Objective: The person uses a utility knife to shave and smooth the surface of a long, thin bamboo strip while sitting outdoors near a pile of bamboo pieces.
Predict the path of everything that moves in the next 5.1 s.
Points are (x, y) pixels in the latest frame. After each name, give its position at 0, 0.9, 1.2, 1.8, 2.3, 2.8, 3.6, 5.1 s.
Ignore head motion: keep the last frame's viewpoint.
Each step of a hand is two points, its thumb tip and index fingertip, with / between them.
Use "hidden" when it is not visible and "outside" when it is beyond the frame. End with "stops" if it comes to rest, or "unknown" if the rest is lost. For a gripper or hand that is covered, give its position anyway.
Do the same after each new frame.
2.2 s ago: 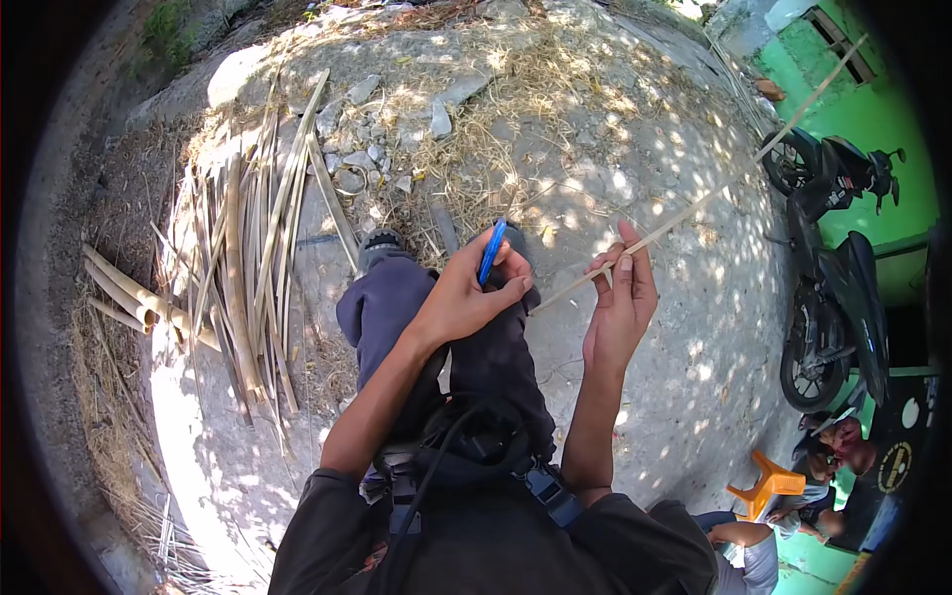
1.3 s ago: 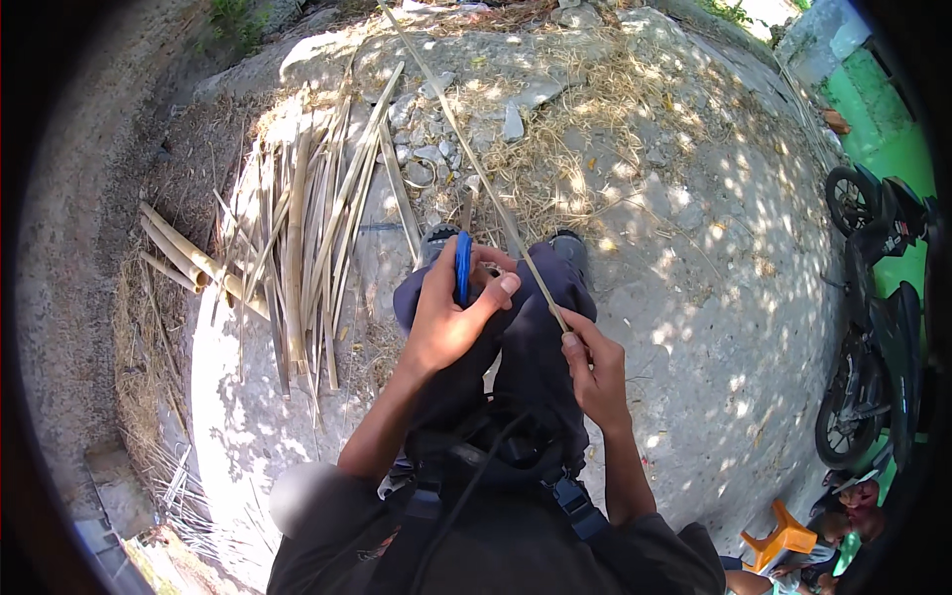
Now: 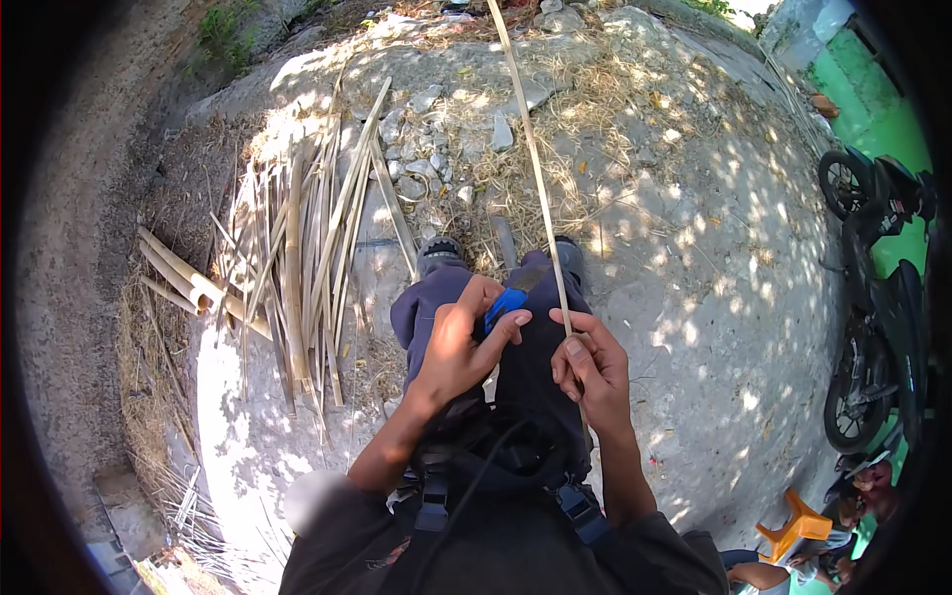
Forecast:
blue utility knife: (509, 303) (525, 298) (522, 293) (502, 265) (529, 301) (523, 294) (525, 300) (413, 198)
long thin bamboo strip: (547, 220) (529, 218) (522, 215) (508, 221) (516, 207) (514, 213) (525, 211) (501, 235)
left hand: (522, 313)/(513, 305) (524, 313)/(507, 289) (520, 311)/(504, 288) (506, 283)/(491, 267) (526, 319)/(513, 294) (523, 310)/(509, 286) (521, 318)/(510, 291) (415, 209)/(410, 209)
right hand: (571, 341)/(553, 313) (567, 357)/(559, 307) (569, 360)/(559, 316) (573, 379)/(564, 336) (573, 336)/(563, 308) (571, 342)/(562, 311) (571, 350)/(558, 307) (597, 422)/(583, 388)

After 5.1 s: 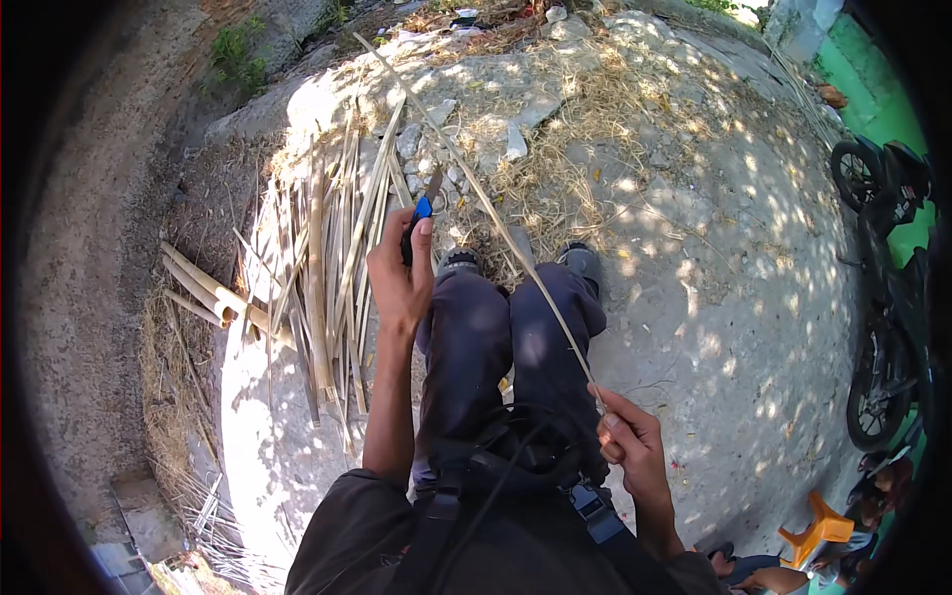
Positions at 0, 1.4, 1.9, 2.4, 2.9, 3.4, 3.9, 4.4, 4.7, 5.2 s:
blue utility knife: (422, 210) (521, 297) (520, 290) (507, 278) (528, 299) (483, 274) (452, 266) (514, 298) (522, 337) (527, 335)
long thin bamboo strip: (509, 241) (501, 215) (498, 214) (542, 228) (516, 221) (538, 232) (484, 254) (499, 221) (499, 235) (513, 242)
left hand: (424, 219)/(421, 220) (520, 312)/(507, 295) (528, 307)/(508, 296) (507, 288)/(494, 285) (533, 314)/(508, 303) (479, 276)/(470, 281) (495, 274)/(494, 270) (531, 308)/(516, 294) (526, 351)/(505, 330) (540, 356)/(509, 333)
right hand: (608, 420)/(594, 388) (565, 338)/(547, 321) (573, 349)/(561, 329) (598, 382)/(585, 364) (591, 365)/(579, 334) (595, 376)/(583, 351) (582, 391)/(570, 371) (570, 336)/(551, 333) (571, 347)/(543, 349) (573, 350)/(549, 360)

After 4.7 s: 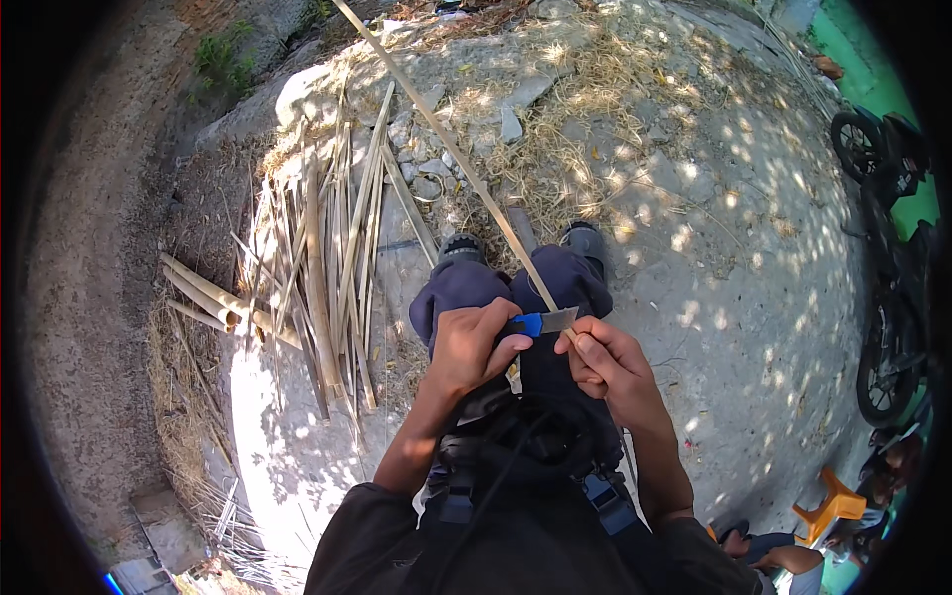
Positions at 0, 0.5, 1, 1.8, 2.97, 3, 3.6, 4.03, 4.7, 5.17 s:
blue utility knife: (530, 324) (535, 322) (546, 330) (549, 330) (369, 181) (376, 186) (510, 312) (519, 321) (526, 320) (515, 310)
long thin bamboo strip: (500, 220) (516, 226) (530, 232) (543, 236) (624, 235) (627, 229) (519, 214) (471, 226) (498, 230) (530, 269)
left hand: (534, 340)/(511, 318) (549, 344)/(516, 321) (556, 350)/(522, 329) (561, 352)/(523, 326) (372, 188)/(381, 206) (380, 195)/(393, 214) (528, 324)/(501, 307) (535, 338)/(508, 316) (540, 338)/(510, 318) (532, 325)/(503, 310)
right hand: (581, 335)/(553, 337) (583, 337)/(558, 348) (594, 354)/(573, 361) (600, 362)/(578, 368) (648, 376)/(625, 385) (651, 368)/(629, 377) (582, 318)/(562, 334) (573, 334)/(550, 344) (582, 347)/(566, 365) (601, 387)/(585, 404)

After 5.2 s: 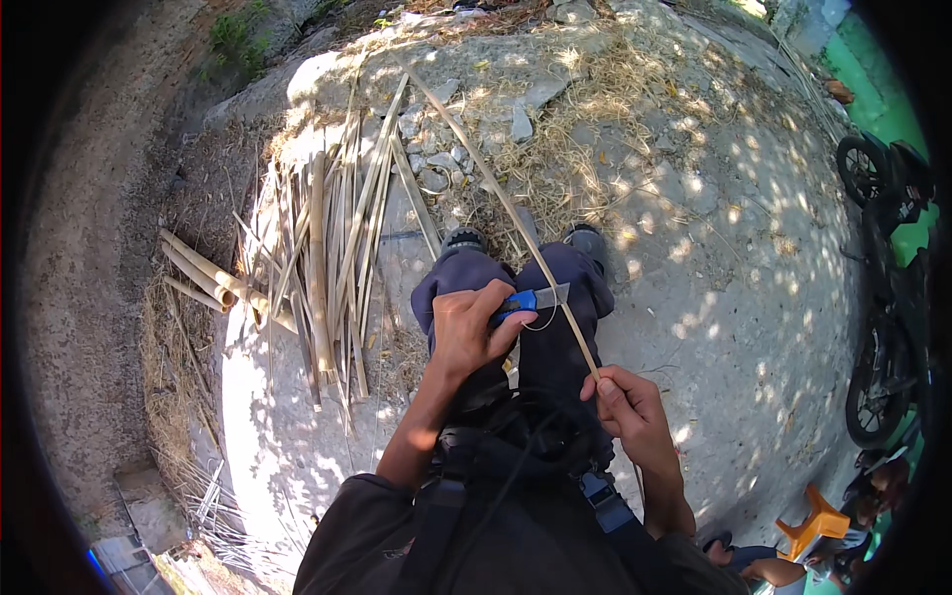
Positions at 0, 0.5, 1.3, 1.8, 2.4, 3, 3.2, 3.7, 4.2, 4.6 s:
blue utility knife: (522, 302) (509, 287) (510, 283) (514, 283) (474, 264) (491, 273) (506, 287) (542, 329) (539, 314) (443, 234)
long thin bamboo strip: (540, 262) (577, 331) (603, 334) (630, 359) (611, 345) (631, 288) (592, 317) (560, 286) (541, 258) (539, 308)
left hand: (538, 317)/(510, 301) (521, 299)/(497, 290) (520, 293)/(492, 289) (525, 293)/(498, 290) (478, 276)/(471, 278) (491, 282)/(484, 282) (516, 301)/(500, 286) (547, 344)/(526, 331) (552, 330)/(523, 319) (454, 244)/(437, 250)
right hand: (602, 382)/(585, 398) (642, 444)/(627, 457) (681, 451)/(672, 467) (689, 456)/(679, 469) (662, 427)/(648, 422) (653, 372)/(635, 358) (636, 389)/(617, 372) (599, 361)/(571, 355) (589, 352)/(567, 356) (587, 388)/(566, 393)

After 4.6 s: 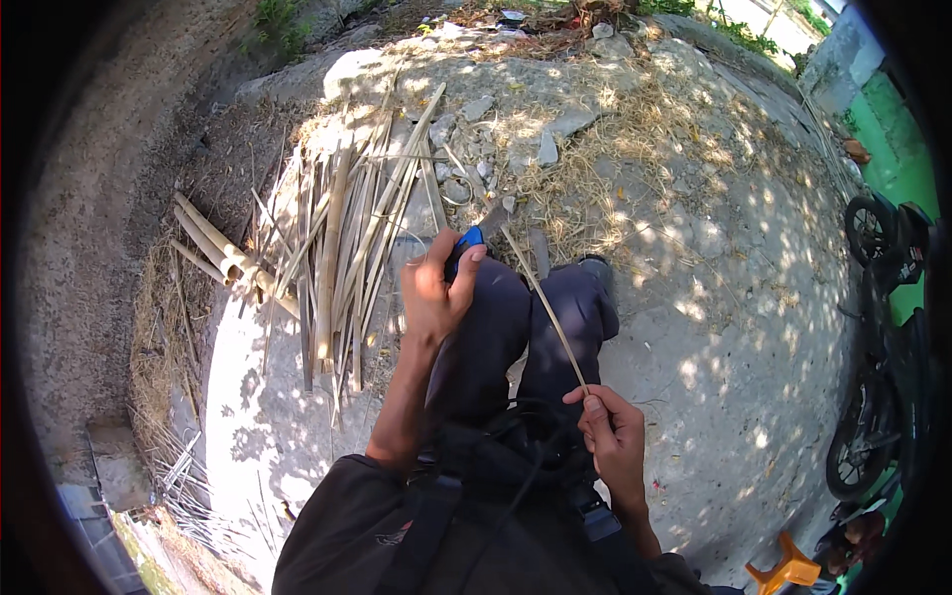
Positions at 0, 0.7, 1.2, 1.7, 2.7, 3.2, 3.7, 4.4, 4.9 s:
blue utility knife: (472, 238) (425, 216) (328, 179) (387, 242) (534, 324) (540, 344) (539, 344) (503, 310) (499, 311)
long thin bamboo strip: (552, 318) (534, 325) (527, 335) (631, 318) (542, 295) (536, 286) (535, 291) (588, 373) (647, 385)
left hand: (481, 248)/(463, 252) (428, 221)/(420, 236) (327, 186)/(340, 209) (362, 241)/(358, 253) (533, 338)/(522, 328) (540, 360)/(528, 342) (540, 358)/(526, 344) (511, 321)/(495, 316) (506, 318)/(493, 315)
right hand: (588, 398)/(568, 400) (588, 413)/(573, 417) (600, 433)/(585, 436) (643, 396)/(625, 387) (583, 360)/(562, 360) (578, 354)/(564, 352) (575, 354)/(567, 354) (628, 437)/(617, 444) (675, 441)/(660, 452)

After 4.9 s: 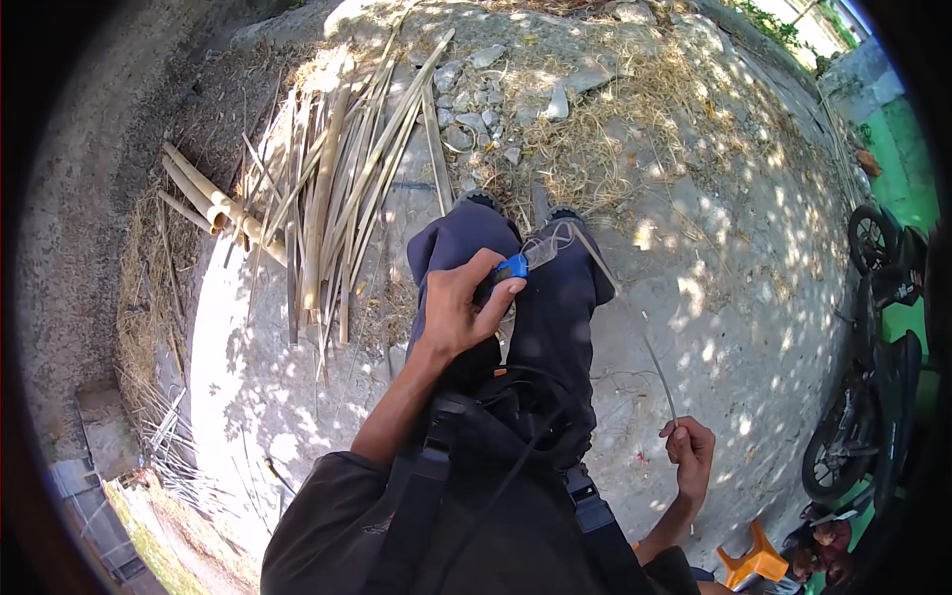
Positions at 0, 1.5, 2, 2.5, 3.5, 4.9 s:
blue utility knife: (513, 268) (536, 295) (530, 288) (535, 281) (313, 216) (354, 270)
long thin bamboo strip: (654, 361) (548, 237) (557, 259) (598, 347) (707, 325) (628, 312)
left hand: (521, 276)/(505, 271) (542, 312)/(522, 293) (537, 303)/(518, 287) (537, 293)/(517, 282) (341, 223)/(329, 235) (367, 258)/(362, 274)
right hand: (678, 423)/(660, 432) (576, 304)/(563, 317) (584, 333)/(570, 345) (621, 416)/(609, 427) (694, 388)/(679, 389) (643, 371)/(630, 373)

